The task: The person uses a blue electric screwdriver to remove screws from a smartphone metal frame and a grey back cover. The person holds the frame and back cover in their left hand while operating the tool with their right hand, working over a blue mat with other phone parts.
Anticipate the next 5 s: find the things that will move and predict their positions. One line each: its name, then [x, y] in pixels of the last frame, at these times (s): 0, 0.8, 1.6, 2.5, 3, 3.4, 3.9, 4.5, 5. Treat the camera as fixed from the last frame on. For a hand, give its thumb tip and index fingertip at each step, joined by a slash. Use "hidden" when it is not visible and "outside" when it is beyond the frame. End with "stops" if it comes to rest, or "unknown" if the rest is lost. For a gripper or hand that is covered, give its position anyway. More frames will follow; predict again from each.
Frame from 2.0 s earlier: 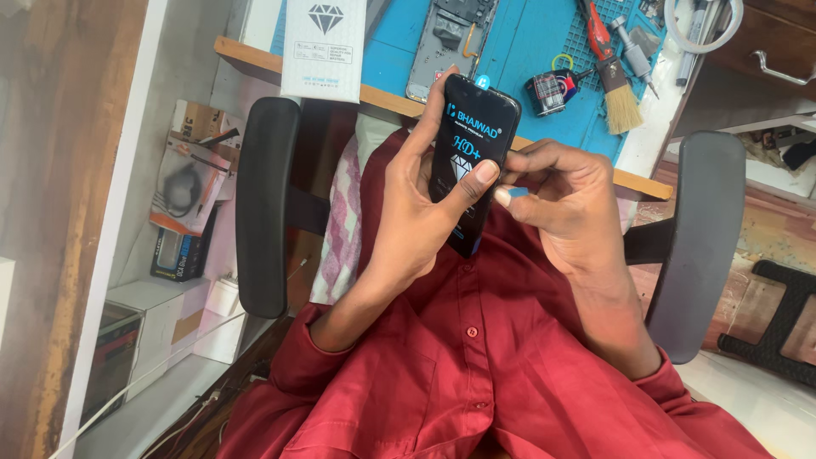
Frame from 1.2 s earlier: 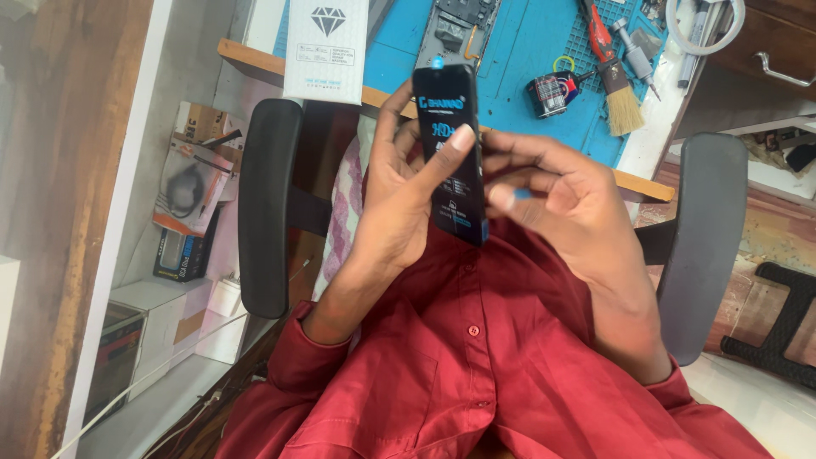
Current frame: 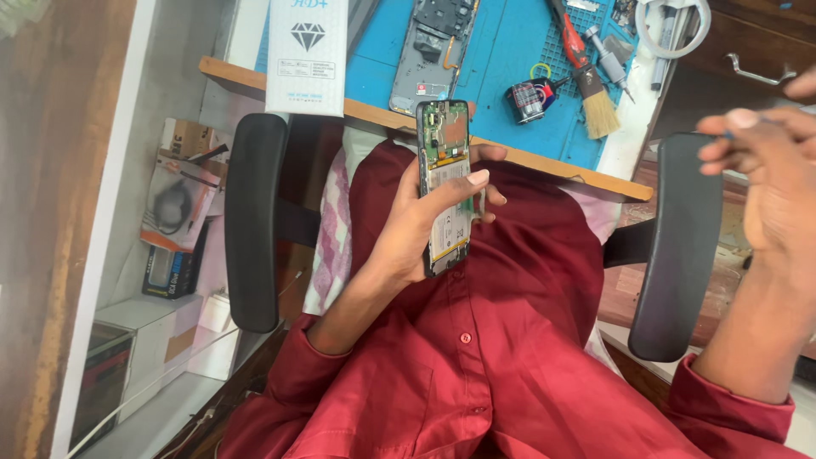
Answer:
opened smartphone with exposed battery: [445, 186] [477, 160] [470, 73] [424, 15] [441, 36] [497, 76] [516, 44] [518, 42] [503, 43]
small black bottle with red label: [530, 99] [530, 99] [530, 99] [530, 99] [659, 9] [665, 11] outside stops
left hand: [475, 177]/[475, 119] [500, 153]/[497, 105] [482, 82]/[482, 48] [415, 1]/outside [446, 43]/[468, 29] [509, 90]/[522, 76] [522, 41]/[532, 24] [473, 74]/outside [449, 74]/outside
right hand: [740, 119]/[749, 121] [768, 90]/[783, 91] [674, 99]/[693, 81] [648, 51]/[657, 43] [632, 55]/[650, 24] [659, 45]/[670, 7] [556, 84]/[546, 94] [527, 79]/[522, 76] [512, 84]/[526, 77]

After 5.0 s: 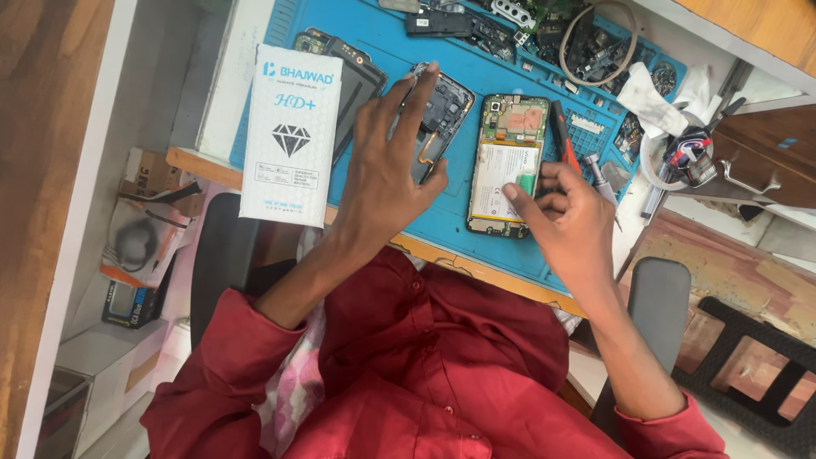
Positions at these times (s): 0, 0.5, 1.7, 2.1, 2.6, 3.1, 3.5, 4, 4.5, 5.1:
grey metal phone frame: [433, 130] [430, 129] [409, 101] [399, 115] [446, 156] [451, 172] [415, 199] [426, 112] [362, 188] [354, 131]
black motherboard cover: [442, 107] [438, 104] hidden [410, 84] [456, 144] [451, 160] [444, 160] [432, 159] [415, 158] [415, 158]
blue electric screwdriver: hidden hidden hidden hidden hidden hidden hidden hidden [176, 107] [417, 344]
left hand: [440, 164]/[427, 73] [438, 161]/[422, 117] [401, 128]/[399, 120] [356, 102]/[364, 115] [405, 138]/[421, 156] [419, 145]/[436, 168] [366, 159]/[428, 116] [363, 104]/[427, 75] [270, 95]/[342, 61] [278, 112]/[325, 52]
right hand: [509, 190]/[526, 176] [505, 194]/[539, 152] [504, 194]/[518, 163] [459, 196]/[465, 157] [511, 146]/[494, 115] [523, 144]/[502, 118] [472, 118]/[465, 82] outside [196, 66]/[202, 22] [397, 335]/[376, 302]

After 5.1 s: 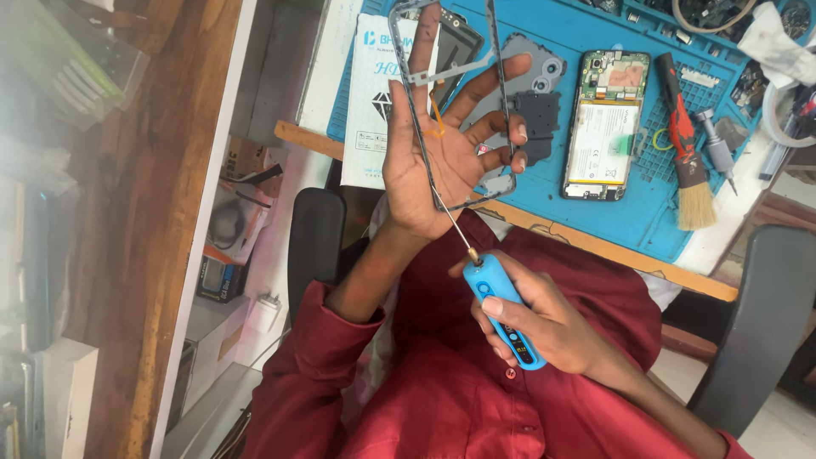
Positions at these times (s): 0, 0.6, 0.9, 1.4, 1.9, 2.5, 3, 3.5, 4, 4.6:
grey metal phone frame: [453, 102] [416, 109] [411, 104] [416, 103] [418, 101] [421, 102] [421, 101] [424, 100] [442, 107] [446, 109]
blue electric screwdriver: [504, 312] [494, 314] [509, 313] [511, 318] [512, 314] [512, 316] [519, 310] [527, 302] [546, 297] [544, 287]
left hand: [384, 87]/[425, 28] [348, 114]/[413, 48] [353, 94]/[471, 58] [363, 83]/[480, 67] [362, 80]/[475, 68] [368, 77]/[479, 70] [365, 77]/[477, 70] [367, 76]/[477, 73] [389, 76]/[495, 110] [398, 77]/[496, 126]
right hand: [486, 302]/[459, 274] [478, 303]/[454, 280] [493, 300]/[469, 280] [494, 307]/[471, 293] [498, 298]/[478, 284] [496, 303]/[476, 288] [505, 294]/[486, 280] [515, 288]/[495, 271] [532, 286]/[513, 268] [531, 275]/[515, 259]

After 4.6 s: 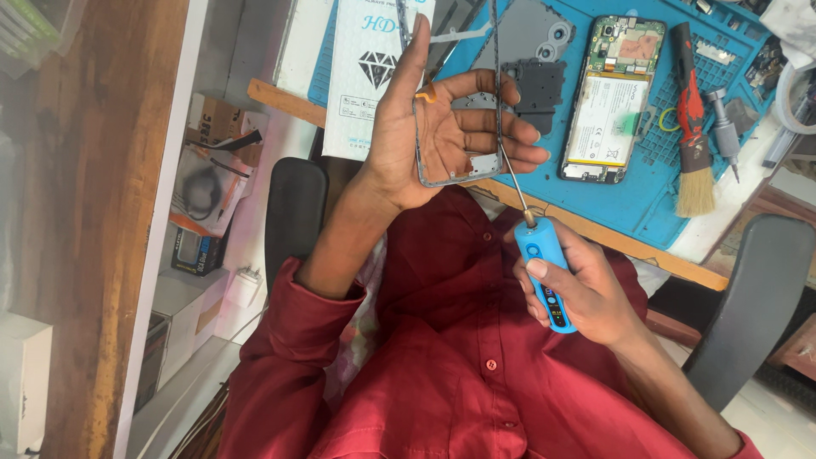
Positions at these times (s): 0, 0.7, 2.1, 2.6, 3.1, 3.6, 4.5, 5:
grey metal phone frame: [456, 74] [464, 80] [506, 90] [513, 98] [515, 103] [539, 159] [429, 87] [412, 99]
blue electric screwdriver: [546, 275] [554, 270] [580, 243] [590, 236] [599, 224] [692, 177] [572, 215] [526, 274]
left hand: [403, 32]/[512, 98] [424, 34]/[522, 114] [512, 141]/[552, 124] [515, 146]/[561, 120] [519, 151]/[567, 128] [515, 149]/[579, 130] [468, 78]/[499, 35] [489, 88]/[478, 37]
right hand: [534, 263]/[516, 244] [540, 257]/[521, 234] [568, 229]/[552, 204] [577, 219]/[558, 190] [589, 207]/[570, 179] [678, 164]/[676, 121] [540, 204]/[554, 160] [507, 263]/[495, 226]

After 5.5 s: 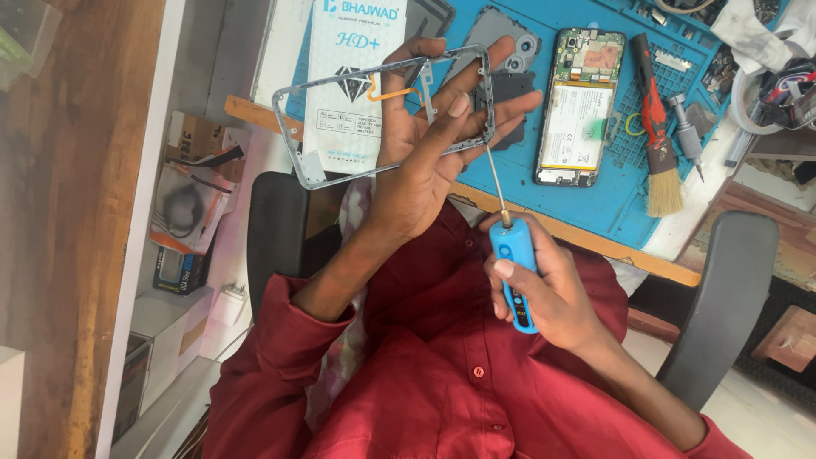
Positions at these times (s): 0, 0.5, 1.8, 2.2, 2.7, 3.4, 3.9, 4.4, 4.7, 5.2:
grey metal phone frame: [385, 116] [387, 115] [399, 101] [402, 102] [405, 99] [417, 103] stops
blue electric screwdriver: [515, 277] [518, 276] [548, 262] [550, 255] [551, 252] [579, 234] [577, 248] [574, 252] [578, 246] [580, 253]
left hand: [460, 106]/[440, 57] [461, 105]/[444, 55] [470, 116]/[460, 50] [472, 123]/[462, 54] [475, 129]/[466, 51] [485, 148]/[493, 76] [480, 150]/[493, 81] [481, 148]/[494, 81] [481, 146]/[496, 80] [483, 147]/[500, 85]
right hand: [500, 263]/[487, 230] [501, 264]/[489, 230] [523, 259]/[511, 224] [526, 249]/[515, 213] [527, 246]/[517, 214] [555, 227]/[543, 191] [553, 245]/[543, 209] [548, 249]/[539, 216] [553, 239]/[542, 206] [555, 248]/[544, 215]

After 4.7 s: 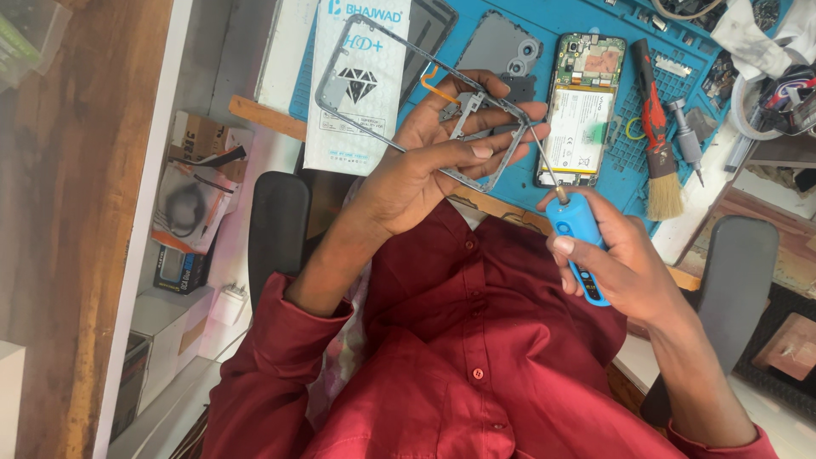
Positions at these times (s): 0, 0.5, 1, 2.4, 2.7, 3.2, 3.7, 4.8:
grey metal phone frame: [422, 105] [423, 103] [432, 105] [435, 104] [435, 107] [432, 106] [436, 109] [434, 124]
blue electric screwdriver: [580, 250] [581, 257] [612, 233] [565, 265] [572, 266] [568, 261] [561, 256] [554, 244]
left hand: [486, 149]/[501, 84] [488, 150]/[505, 88] [486, 162]/[511, 113] [477, 140]/[510, 135] [473, 142]/[509, 140] [471, 133]/[506, 133] [498, 147]/[518, 127] [499, 140]/[511, 115]
right hand: [555, 243]/[545, 209] [557, 251]/[547, 218] [593, 222]/[580, 189] [541, 267]/[528, 235] [545, 267]/[533, 235] [542, 258]/[534, 231] [537, 252]/[530, 222] [532, 241]/[529, 199]

